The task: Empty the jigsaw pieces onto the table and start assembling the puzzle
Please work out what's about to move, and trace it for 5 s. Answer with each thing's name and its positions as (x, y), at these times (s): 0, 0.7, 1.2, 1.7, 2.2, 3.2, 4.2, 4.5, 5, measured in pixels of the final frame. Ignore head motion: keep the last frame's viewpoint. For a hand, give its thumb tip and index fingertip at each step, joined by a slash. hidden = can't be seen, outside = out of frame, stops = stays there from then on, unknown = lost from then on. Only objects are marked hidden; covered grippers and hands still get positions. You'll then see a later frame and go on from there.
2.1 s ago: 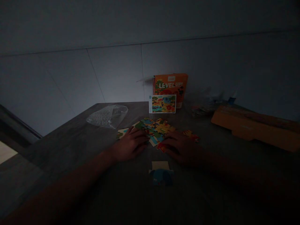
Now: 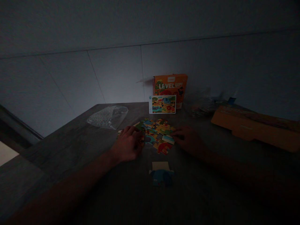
orange and yellow puzzle piece: hidden hidden hidden (138, 138) (147, 142) (158, 147) (161, 147) (161, 145) (167, 135)
left hand: (141, 144)/(143, 135) (142, 144)/(141, 134) (142, 144)/(139, 133) (141, 144)/(132, 138) (144, 141)/(142, 139) (149, 146)/(149, 143) (149, 150)/(151, 147) (150, 149)/(151, 147) (141, 138)/(140, 127)
right hand: (175, 136)/(170, 136) (175, 136)/(171, 136) (173, 139)/(168, 138) (173, 140)/(168, 138) (171, 148)/(162, 143) (171, 147)/(160, 140) (170, 146)/(163, 138) (166, 157)/(161, 135) (169, 139)/(168, 130)

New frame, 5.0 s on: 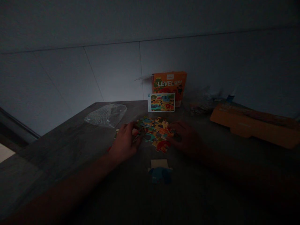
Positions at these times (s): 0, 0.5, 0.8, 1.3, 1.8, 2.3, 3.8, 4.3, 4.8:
cream, blue and red puzzle piece: hidden hidden (132, 132) (147, 135) (153, 144) (152, 143) (152, 143) (161, 138) (169, 134)
left hand: (140, 136)/(138, 125) (136, 135)/(132, 131) (137, 134)/(134, 131) (143, 139)/(149, 134) (148, 150)/(154, 135) (148, 149)/(153, 134) (149, 149)/(153, 135) (148, 146)/(154, 132) (148, 146)/(151, 144)
right hand: (168, 137)/(167, 128) (169, 135)/(170, 133) (169, 135)/(170, 133) (165, 145)/(159, 131) (164, 149)/(157, 136) (165, 148)/(157, 136) (167, 152)/(155, 142) (170, 140)/(162, 130) (174, 129)/(169, 125)

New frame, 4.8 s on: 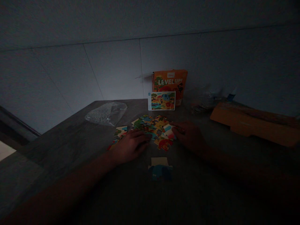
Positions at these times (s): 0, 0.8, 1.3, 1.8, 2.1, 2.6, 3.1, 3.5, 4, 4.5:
cream, blue and red puzzle piece: (169, 132) (144, 163) (144, 168) (144, 168) stops
left hand: (148, 144)/(151, 142) (146, 160)/(144, 159) (143, 172)/(143, 159) (143, 175)/(146, 163) (142, 174)/(153, 164) (142, 174)/(151, 166) (142, 175)/(151, 168) (141, 175)/(150, 168) (148, 172)/(148, 171) (150, 166)/(144, 168)
right hand: (174, 127)/(169, 123) (166, 168)/(158, 158) stops

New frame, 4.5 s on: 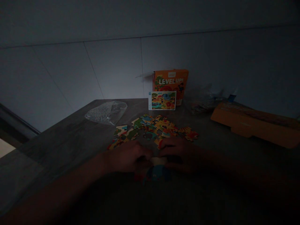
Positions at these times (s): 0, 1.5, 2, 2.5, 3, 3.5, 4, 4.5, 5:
cream puzzle piece with green and blue patches: (121, 129) (120, 128) (119, 127) (154, 142) (158, 145) (160, 143) (167, 131) (169, 131) hidden
left hand: (150, 166)/(144, 167) (124, 132)/(120, 132) (124, 133)/(117, 128) (149, 140)/(145, 134) (150, 151)/(153, 136) (151, 151)/(154, 132) (138, 133)/(138, 124) (135, 134)/(127, 130) (139, 139)/(136, 132)
right hand: (166, 168)/(160, 159) (167, 159)/(164, 157) (165, 157)/(163, 156) (164, 154)/(160, 131) (162, 155)/(158, 137) (163, 154)/(161, 134) (168, 136)/(171, 126) (170, 133)/(171, 126) (170, 134)/(168, 131)

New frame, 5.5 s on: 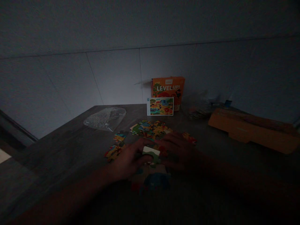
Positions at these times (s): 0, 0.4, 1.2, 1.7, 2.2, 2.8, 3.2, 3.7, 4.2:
green treetop puzzle piece: (151, 156) (155, 157) (155, 157) (156, 158) (156, 158) (156, 157) (156, 157) (156, 157) (162, 135)
left hand: (150, 157)/(152, 147) (150, 151)/(157, 145) (152, 168)/(158, 150) (152, 167)/(159, 152) (153, 167)/(159, 151) (152, 167)/(158, 152) (152, 167)/(159, 151) (152, 167)/(158, 151) (142, 144)/(142, 136)
right hand: (162, 161)/(156, 142) (162, 160)/(156, 147) (165, 159)/(158, 150) (166, 162)/(158, 150) (167, 162)/(158, 150) (166, 161)/(158, 151) (166, 162)/(159, 152) (166, 160)/(158, 151) (169, 142)/(170, 137)

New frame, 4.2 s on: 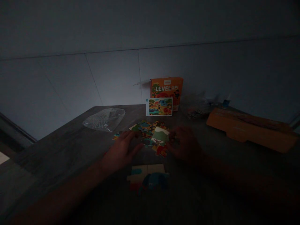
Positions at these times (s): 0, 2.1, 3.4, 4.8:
yellow multicolored puzzle piece: hidden (118, 155) (146, 151) hidden
left hand: (141, 144)/(141, 136) (119, 163)/(118, 149) (143, 158)/(151, 140) (142, 135)/(140, 125)
right hand: (168, 142)/(169, 137) (168, 139)/(166, 137) (167, 163)/(151, 152) (161, 153)/(156, 149)

